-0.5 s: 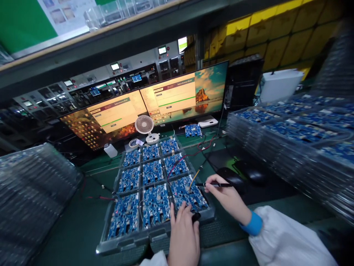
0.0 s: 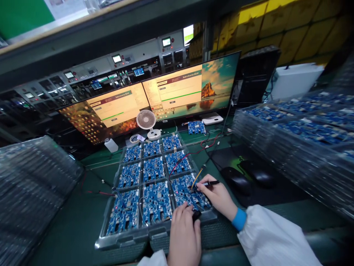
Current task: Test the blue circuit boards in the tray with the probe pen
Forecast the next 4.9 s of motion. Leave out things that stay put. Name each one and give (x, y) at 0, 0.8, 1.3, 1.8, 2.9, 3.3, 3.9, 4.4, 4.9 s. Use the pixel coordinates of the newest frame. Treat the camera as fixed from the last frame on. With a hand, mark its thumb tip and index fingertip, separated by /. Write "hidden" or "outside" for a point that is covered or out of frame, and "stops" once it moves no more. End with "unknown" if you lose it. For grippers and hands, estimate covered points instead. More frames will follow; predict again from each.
black probe pen: (208, 184) (209, 184) (217, 190) (224, 184) (225, 181) (225, 181) (218, 188) (209, 181) (208, 179)
black pen cap: (196, 215) (196, 214) (183, 199) hidden hidden hidden hidden hidden hidden
yellow test cable with connector: (197, 177) (197, 177) (197, 177) (197, 177) (197, 177) (197, 177) (197, 177) (184, 179) (175, 175)
red and black power cable: (178, 164) (178, 164) (178, 164) (176, 165) (174, 156) (174, 156) (185, 164) (183, 170) (193, 156)
left hand: (194, 220)/(195, 210) (194, 219)/(195, 209) (182, 202)/(183, 198) (172, 187)/(175, 181) (166, 178)/(166, 160) (170, 177)/(165, 157) (189, 188)/(189, 184) (178, 191)/(178, 196) (168, 187)/(169, 192)
right hand: (198, 183)/(200, 186) (200, 182)/(203, 187) (209, 187)/(212, 192) (219, 178)/(219, 182) (224, 176)/(222, 180) (224, 175)/(222, 179) (210, 183)/(211, 184) (206, 193)/(203, 188) (204, 192)/(203, 188)

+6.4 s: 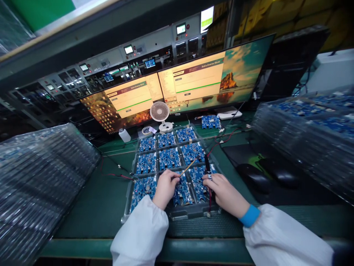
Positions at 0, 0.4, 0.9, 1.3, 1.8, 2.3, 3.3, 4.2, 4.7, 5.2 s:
black probe pen: (208, 168) (215, 168) (229, 166) (230, 166) (229, 169) (231, 169) (195, 198) (214, 201) (262, 170) (249, 168)
red and black power cable: (210, 192) (217, 191) (220, 189) (220, 190) (206, 180) (204, 173) (199, 159) stops
left hand: (178, 179)/(181, 179) (178, 182)/(181, 181) (180, 183)/(183, 182) (182, 185)/(185, 185) (181, 187)/(184, 179) (188, 176)/(193, 176) (186, 170)/(190, 171) (190, 210)/(199, 202) (170, 215)/(172, 205) (171, 214)/(174, 203)
right hand: (218, 189)/(202, 186) (225, 187)/(210, 184) (229, 181)/(225, 179) (232, 181)/(226, 178) (231, 180)/(217, 177) (229, 179)/(218, 177) (201, 214)/(195, 214) (202, 203)/(201, 212) (252, 173)/(246, 165) (243, 179)/(238, 168)

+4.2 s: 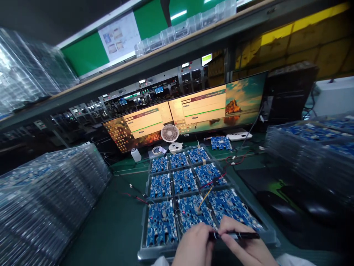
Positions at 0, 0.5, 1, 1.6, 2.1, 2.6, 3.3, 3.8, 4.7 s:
black probe pen: (235, 235) (286, 200) (271, 197) (272, 197) (271, 199) (272, 199) (271, 199) (278, 194) (282, 194)
left hand: (208, 246)/(218, 236) (184, 251)/(186, 237) (186, 250)/(188, 235) (186, 251)/(188, 235) (186, 249)/(189, 237) (187, 250)/(190, 238) (187, 251)/(190, 237) (163, 229)/(161, 217) (160, 215)/(161, 223)
right hand: (222, 235)/(222, 247) (275, 204)/(266, 194) (266, 210)/(258, 197) (268, 210)/(259, 196) (268, 210)/(258, 197) (268, 210)/(259, 197) (268, 210)/(259, 198) (271, 207)/(264, 195) (274, 207)/(268, 195)

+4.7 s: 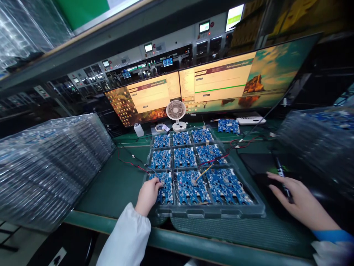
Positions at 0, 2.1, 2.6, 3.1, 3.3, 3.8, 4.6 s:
black probe pen: (283, 177) (304, 179) (302, 178) (309, 177) (310, 177) (310, 180) (311, 182)
right hand: (270, 187)/(267, 177) (293, 186)/(286, 175) (294, 187)/(286, 177) (296, 184)/(290, 175) stops

